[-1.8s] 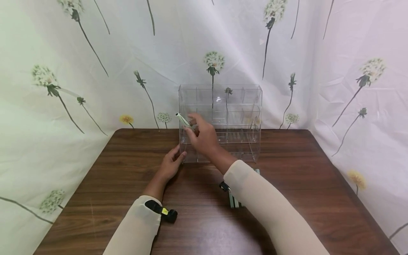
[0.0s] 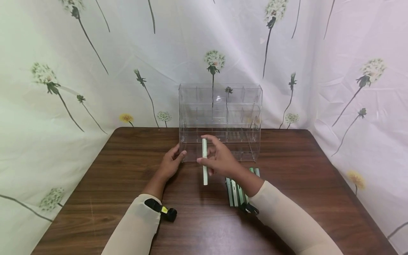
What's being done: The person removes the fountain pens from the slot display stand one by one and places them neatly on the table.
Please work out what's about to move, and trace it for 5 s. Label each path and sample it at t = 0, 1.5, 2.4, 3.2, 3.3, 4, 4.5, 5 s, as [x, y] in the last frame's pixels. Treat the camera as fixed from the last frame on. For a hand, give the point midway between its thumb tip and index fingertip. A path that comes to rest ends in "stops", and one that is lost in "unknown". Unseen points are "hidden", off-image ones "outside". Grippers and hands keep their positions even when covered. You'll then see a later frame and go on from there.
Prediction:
pale mint-green fountain pen: [205, 161] [223, 174] [224, 179] [223, 184] [223, 184] [222, 186] stops
right hand: [191, 148] [210, 161] [212, 166] [211, 170] [211, 170] [210, 173] stops

